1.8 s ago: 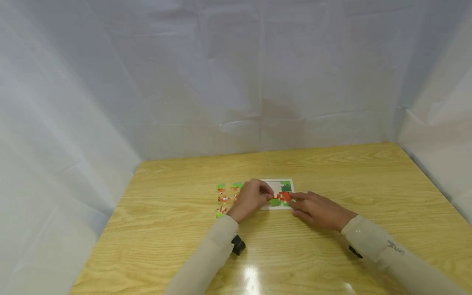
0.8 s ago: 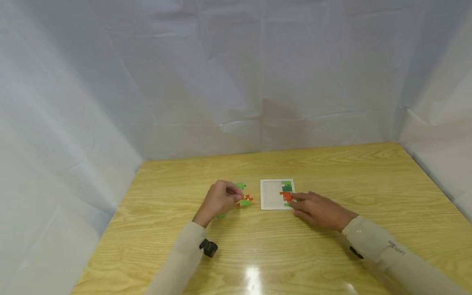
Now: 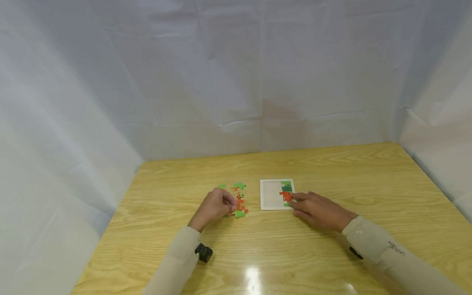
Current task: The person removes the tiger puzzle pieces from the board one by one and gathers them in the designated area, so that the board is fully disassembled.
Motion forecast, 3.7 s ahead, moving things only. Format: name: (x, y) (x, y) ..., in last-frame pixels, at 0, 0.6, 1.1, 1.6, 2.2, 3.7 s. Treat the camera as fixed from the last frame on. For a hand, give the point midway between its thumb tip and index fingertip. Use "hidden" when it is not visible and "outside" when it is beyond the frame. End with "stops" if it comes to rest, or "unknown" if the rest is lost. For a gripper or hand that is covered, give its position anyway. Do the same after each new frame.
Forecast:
left hand: (230, 205) (230, 206) (230, 207) (237, 199) (262, 188) (276, 187)

